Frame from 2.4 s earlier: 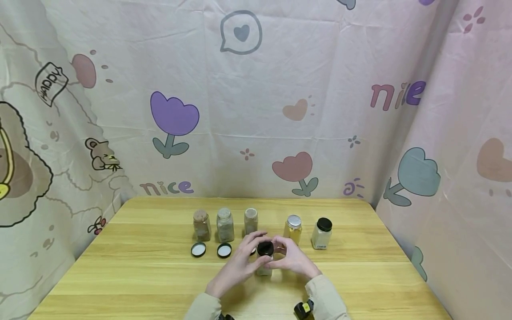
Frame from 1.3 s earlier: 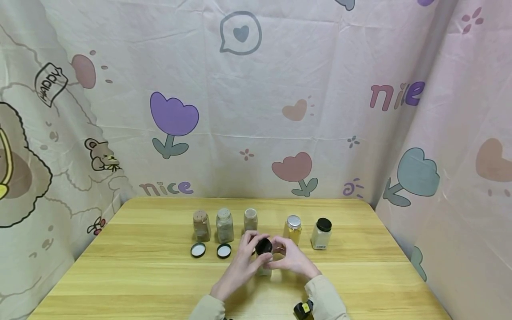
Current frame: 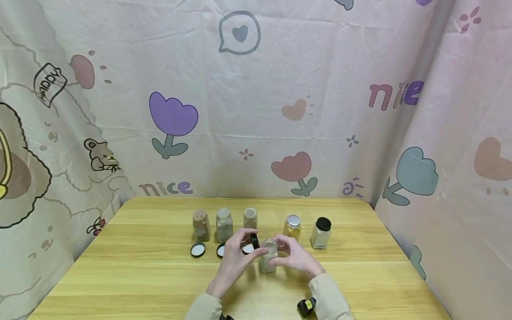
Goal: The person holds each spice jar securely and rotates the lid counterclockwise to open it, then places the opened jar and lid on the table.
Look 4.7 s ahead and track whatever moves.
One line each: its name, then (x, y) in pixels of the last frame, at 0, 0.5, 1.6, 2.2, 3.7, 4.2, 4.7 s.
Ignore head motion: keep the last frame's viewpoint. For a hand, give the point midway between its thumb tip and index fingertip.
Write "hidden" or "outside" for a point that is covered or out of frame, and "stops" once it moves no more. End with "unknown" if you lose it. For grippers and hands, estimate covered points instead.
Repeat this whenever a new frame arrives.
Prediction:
glass jar of white seasoning: (269, 257) (272, 248) (271, 228) stops
black lid with white liner: (254, 242) (252, 247) (255, 256) (258, 255) (265, 248) stops
left hand: (258, 244) (254, 249) (256, 260) (259, 258) (260, 249) (257, 249) (255, 248)
right hand: (263, 256) (266, 246) (272, 225) (269, 230) (290, 225) (291, 227) (291, 230)

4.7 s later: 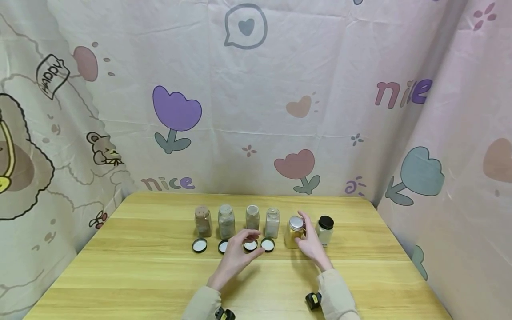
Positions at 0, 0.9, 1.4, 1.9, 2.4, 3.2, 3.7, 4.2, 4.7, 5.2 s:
glass jar of yellow spice: (294, 233) (290, 249) (277, 254) (262, 257) stops
silver lid: (296, 222) (292, 236) (278, 242) (263, 243) stops
right hand: (294, 228) (288, 238) (273, 249) (259, 255) stops

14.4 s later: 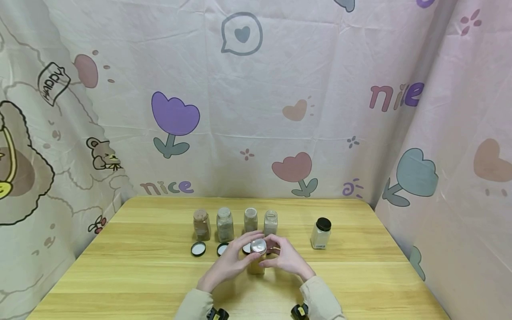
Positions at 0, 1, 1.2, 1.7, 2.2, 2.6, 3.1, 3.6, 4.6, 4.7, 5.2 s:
glass jar of yellow spice: (258, 260) (257, 259) (257, 259) (258, 259) (261, 259) (268, 260) (275, 259) (284, 255) (288, 238) (288, 236) (288, 233)
left hand: (257, 249) (257, 246) (256, 242) (252, 235) (254, 239) (255, 246) (256, 251) stops
right hand: (253, 258) (253, 258) (253, 258) (255, 258) (258, 259) (264, 260) (271, 260) (281, 255) (286, 236) (286, 235) (288, 232)

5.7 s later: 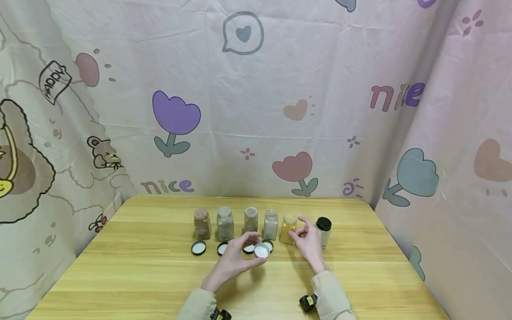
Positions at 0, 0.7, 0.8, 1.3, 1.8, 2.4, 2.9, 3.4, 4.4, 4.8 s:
silver lid: (261, 252) (272, 254) (274, 252) (286, 250) stops
black-lidded jar of cream powder: (322, 233) (322, 233) (322, 233) (322, 233) (322, 233) (322, 233) (321, 232) (321, 233) (314, 250) (306, 255)
left hand: (259, 251) (268, 253) (271, 252) (283, 250) (285, 250) (281, 244) (266, 243) (256, 243) (251, 241) (251, 241)
right hand: (290, 227) (292, 226) (296, 224) (326, 218) (335, 218) (324, 218) (319, 229) (317, 231) (311, 251) (303, 257)

